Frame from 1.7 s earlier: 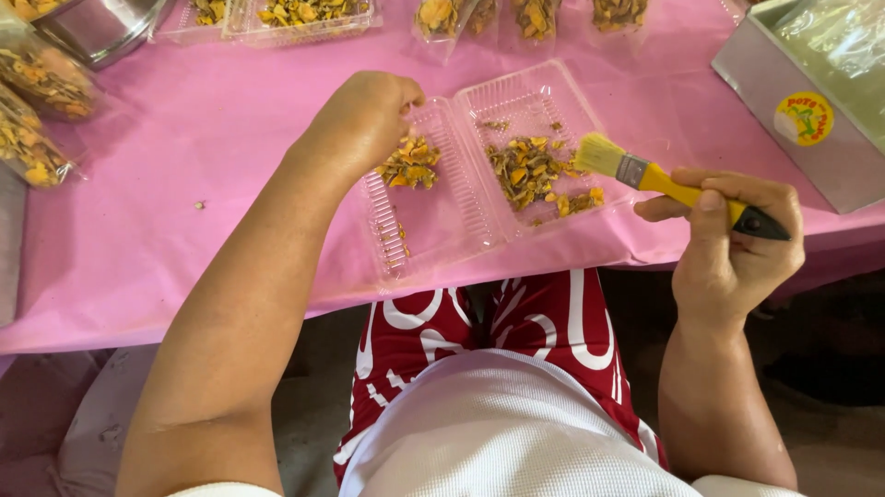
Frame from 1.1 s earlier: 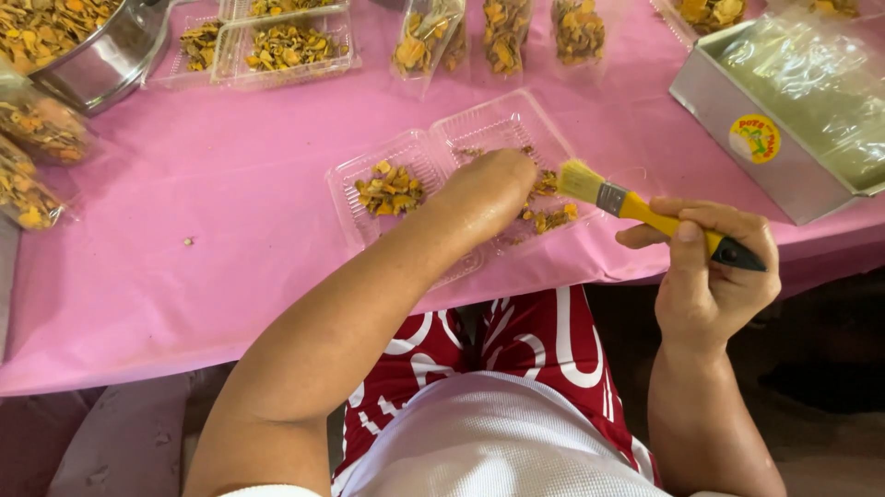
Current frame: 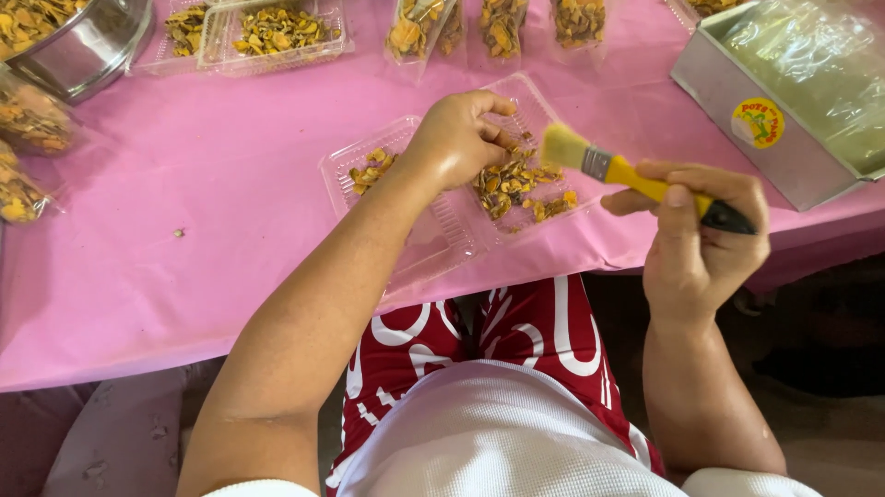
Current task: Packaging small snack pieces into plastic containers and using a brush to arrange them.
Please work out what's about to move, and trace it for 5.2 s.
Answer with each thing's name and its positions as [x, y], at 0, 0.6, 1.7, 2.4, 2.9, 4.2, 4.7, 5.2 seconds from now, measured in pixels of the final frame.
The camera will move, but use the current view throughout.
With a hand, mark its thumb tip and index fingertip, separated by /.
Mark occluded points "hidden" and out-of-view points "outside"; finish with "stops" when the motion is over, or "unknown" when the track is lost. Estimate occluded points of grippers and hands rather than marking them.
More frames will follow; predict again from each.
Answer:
yellow-handled paintbrush: [636, 178] [613, 168] [576, 178] [579, 182] [579, 180] [612, 180] [609, 183] [637, 176]
clear plastic clamshell container: [445, 182] [445, 182] [466, 161] [461, 170] stops
left hand: [506, 166]/[514, 110] [492, 153]/[503, 103] [455, 168]/[476, 179] [485, 190]/[489, 193] [489, 164]/[505, 180] [525, 149]/[542, 142] [517, 149]/[526, 122] [515, 140]/[524, 110]
right hand: [674, 187]/[673, 181] [644, 195]/[643, 182] [575, 220]/[560, 220] [584, 221]/[561, 218] [586, 219]/[565, 221] [648, 217]/[638, 190] [661, 187]/[639, 184] [704, 181]/[684, 174]

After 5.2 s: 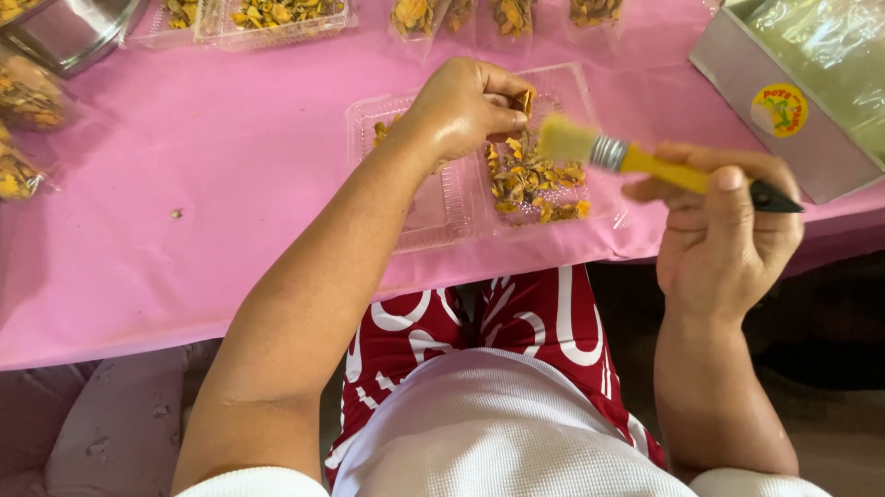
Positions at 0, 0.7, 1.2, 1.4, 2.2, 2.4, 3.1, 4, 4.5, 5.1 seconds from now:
yellow-handled paintbrush: [653, 164] [667, 169] [683, 177] [697, 177] [634, 163] [645, 178] [634, 172] [679, 172] [711, 179] [672, 176]
dried orange snack piece: [527, 102] [396, 123] hidden hidden hidden hidden hidden hidden hidden hidden
dried orange snack piece: hidden hidden hidden hidden [536, 113] [527, 119] [536, 110] [399, 116] hidden hidden
left hand: [524, 124]/[533, 93] [398, 132]/[405, 107] [481, 171]/[506, 187] [480, 169]/[507, 177] [533, 132]/[539, 120] [525, 125]/[525, 117] [537, 115]/[532, 108] [385, 119]/[402, 132] [524, 160]/[529, 178] [550, 150]/[555, 142]
right hand: [725, 171]/[703, 164] [729, 175]/[713, 169] [748, 184]/[727, 181] [764, 186]/[739, 181] [697, 170]/[675, 164] [697, 178]/[675, 179] [694, 163]/[673, 169] [750, 174]/[729, 174] [783, 185]/[766, 182] [740, 177]/[713, 176]

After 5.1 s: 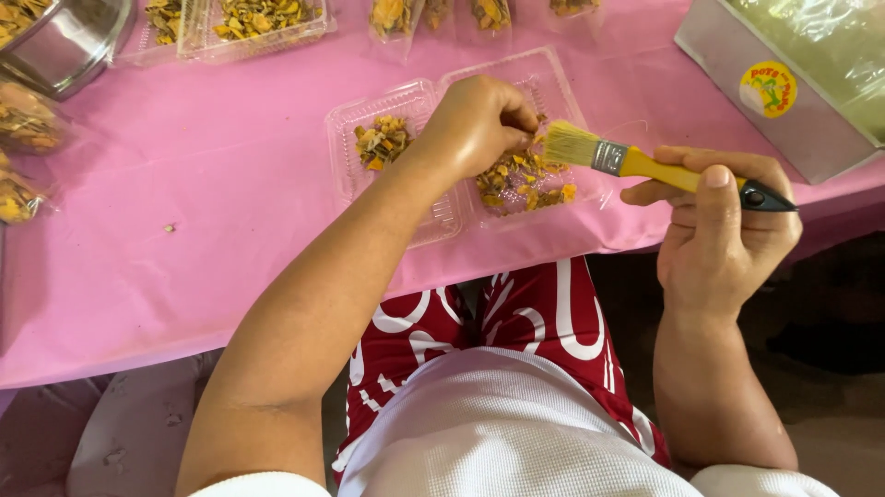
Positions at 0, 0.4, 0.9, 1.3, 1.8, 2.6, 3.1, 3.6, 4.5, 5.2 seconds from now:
yellow-handled paintbrush: [653, 167] [628, 157] [613, 133] [570, 143] [455, 206] [585, 166] [563, 179] [650, 161] [614, 172] [611, 167]
clear plastic clamshell container: [451, 152] [451, 152] [451, 152] [451, 152] [444, 164] [453, 177] [427, 171] stops
dried orange snack piece: [538, 126] [514, 117] [500, 122] [462, 138] [376, 152] [388, 155] hidden hidden hidden hidden
dried orange snack piece: hidden hidden hidden hidden hidden hidden hidden hidden [516, 144] [501, 132]
left hand: [536, 145]/[541, 137] [511, 123]/[515, 105] [495, 127]/[501, 110] [458, 141]/[464, 119] [374, 158]/[376, 137] [386, 162]/[389, 135] [377, 147]/[388, 160] [510, 197]/[517, 177] [509, 152]/[519, 144] [500, 139]/[506, 127]
right hand: [720, 166]/[696, 165] [693, 155]/[677, 154] [687, 118]/[666, 120] [634, 143]/[617, 134] [470, 260]/[439, 260] [577, 211]/[569, 201] [552, 230]/[535, 224] [632, 210]/[620, 209] [670, 194]/[652, 177] [657, 172]/[640, 165]

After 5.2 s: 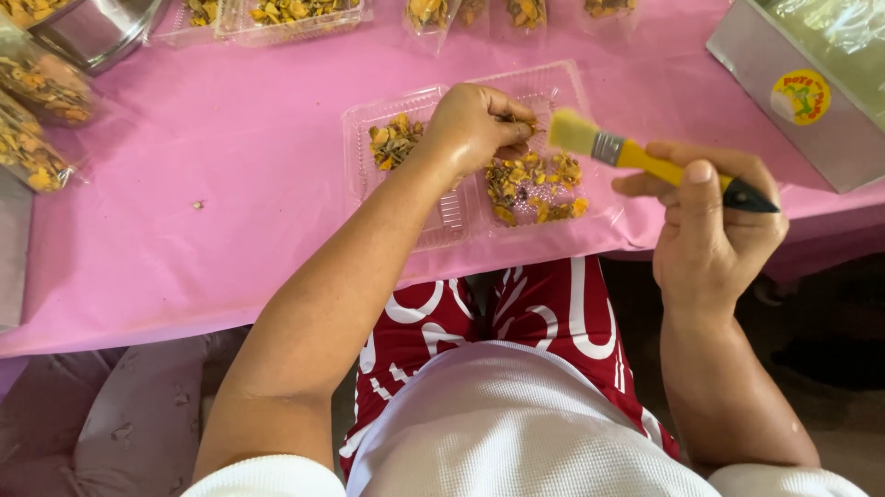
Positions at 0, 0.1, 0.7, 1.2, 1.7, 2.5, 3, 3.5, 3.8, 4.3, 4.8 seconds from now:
yellow-handled paintbrush: [649, 160] [636, 156] [642, 166] [663, 157] [671, 172] [682, 182] [684, 186] [677, 190] [673, 163] [665, 145] [633, 171]
dried orange snack piece: hidden hidden hidden hidden hidden hidden hidden hidden [548, 136] [547, 113] [537, 100]
left hand: [530, 133]/[535, 121] [531, 137]/[538, 121] [530, 144]/[534, 139] [514, 122]/[523, 114] [363, 150]/[396, 143] [544, 161]/[549, 176] [522, 175]/[524, 179] [498, 169]/[516, 155] [543, 143]/[554, 145] [543, 123]/[549, 105] [536, 109]/[536, 94]
right hand: [697, 166]/[676, 160] [680, 163]/[657, 153] [694, 184]/[671, 169] [706, 169]/[688, 154] [710, 186]/[691, 175] [727, 196]/[704, 183] [733, 203]/[711, 189] [721, 203]/[702, 191] [728, 172]/[705, 163] [729, 155]/[711, 153] [685, 164]/[663, 174]

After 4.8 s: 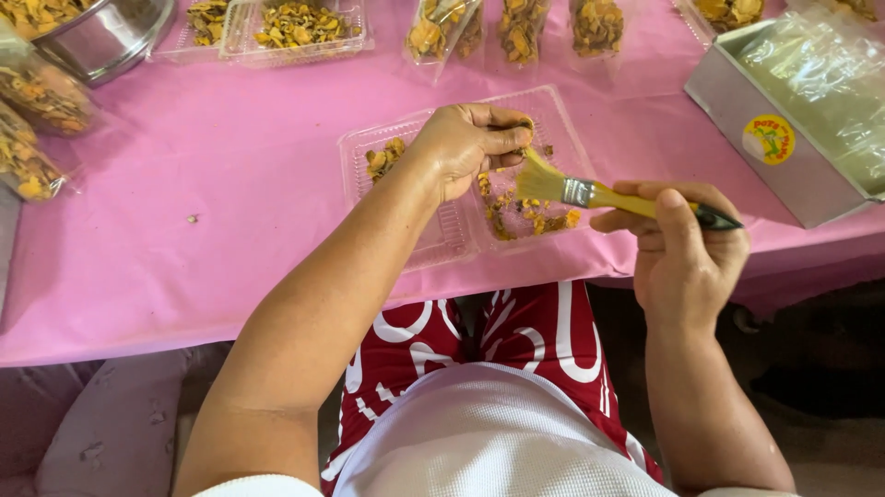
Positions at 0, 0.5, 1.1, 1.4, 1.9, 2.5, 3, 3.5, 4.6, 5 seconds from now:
yellow-handled paintbrush: [617, 200] [632, 174] [653, 169] [656, 195] [668, 197] [679, 200] [683, 203] [643, 202] [543, 142] [607, 156]
dried orange snack piece: [528, 130] [522, 143] [518, 122] [472, 105] [411, 143] hidden hidden hidden hidden hidden
left hand: [527, 139]/[528, 125] [530, 158]/[537, 143] [520, 129]/[517, 115] [483, 117]/[486, 101] [368, 149]/[423, 138] [549, 170]/[531, 204] [551, 198]/[539, 208] [539, 208]/[534, 210] [489, 269]/[526, 253] [503, 264]/[527, 247]
right hand: [664, 195]/[644, 204] [679, 185]/[659, 186] [717, 188]/[695, 174] [708, 198]/[692, 199] [724, 201]/[710, 201] [731, 203]/[713, 207] [735, 207]/[716, 208] [673, 210]/[656, 203] [555, 148]/[548, 99] [623, 149]/[634, 93]

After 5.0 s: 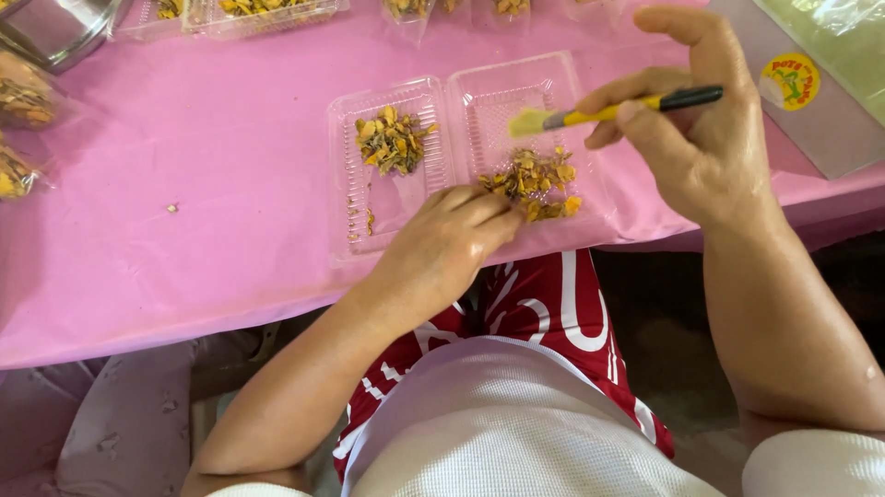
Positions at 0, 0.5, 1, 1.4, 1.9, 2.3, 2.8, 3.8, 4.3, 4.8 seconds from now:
yellow-handled paintbrush: [606, 112] [586, 90] [606, 99] [651, 129] [631, 133] [633, 138] [630, 149] [688, 128] [688, 138] [598, 113]
pinch of dried orange snack pieces: hidden hidden hidden [529, 130] [524, 116] [520, 110] [511, 101] [418, 89] hidden hidden
left hand: [498, 238]/[523, 218] [495, 189]/[529, 180] [512, 174]/[510, 165] [537, 142]/[543, 122] [532, 124]/[535, 103] [525, 122]/[527, 95] [519, 104]/[520, 91] [429, 100]/[435, 80] [343, 128]/[391, 119] [503, 178]/[514, 183]
right hand: [623, 102]/[635, 35] [602, 81]/[614, 40] [628, 92]/[639, 55] [713, 133]/[697, 130] [684, 122]/[672, 141] [689, 120]/[678, 140] [692, 127]/[677, 148] [757, 107]/[743, 126] [752, 117]/[733, 136] [615, 94]/[601, 101]

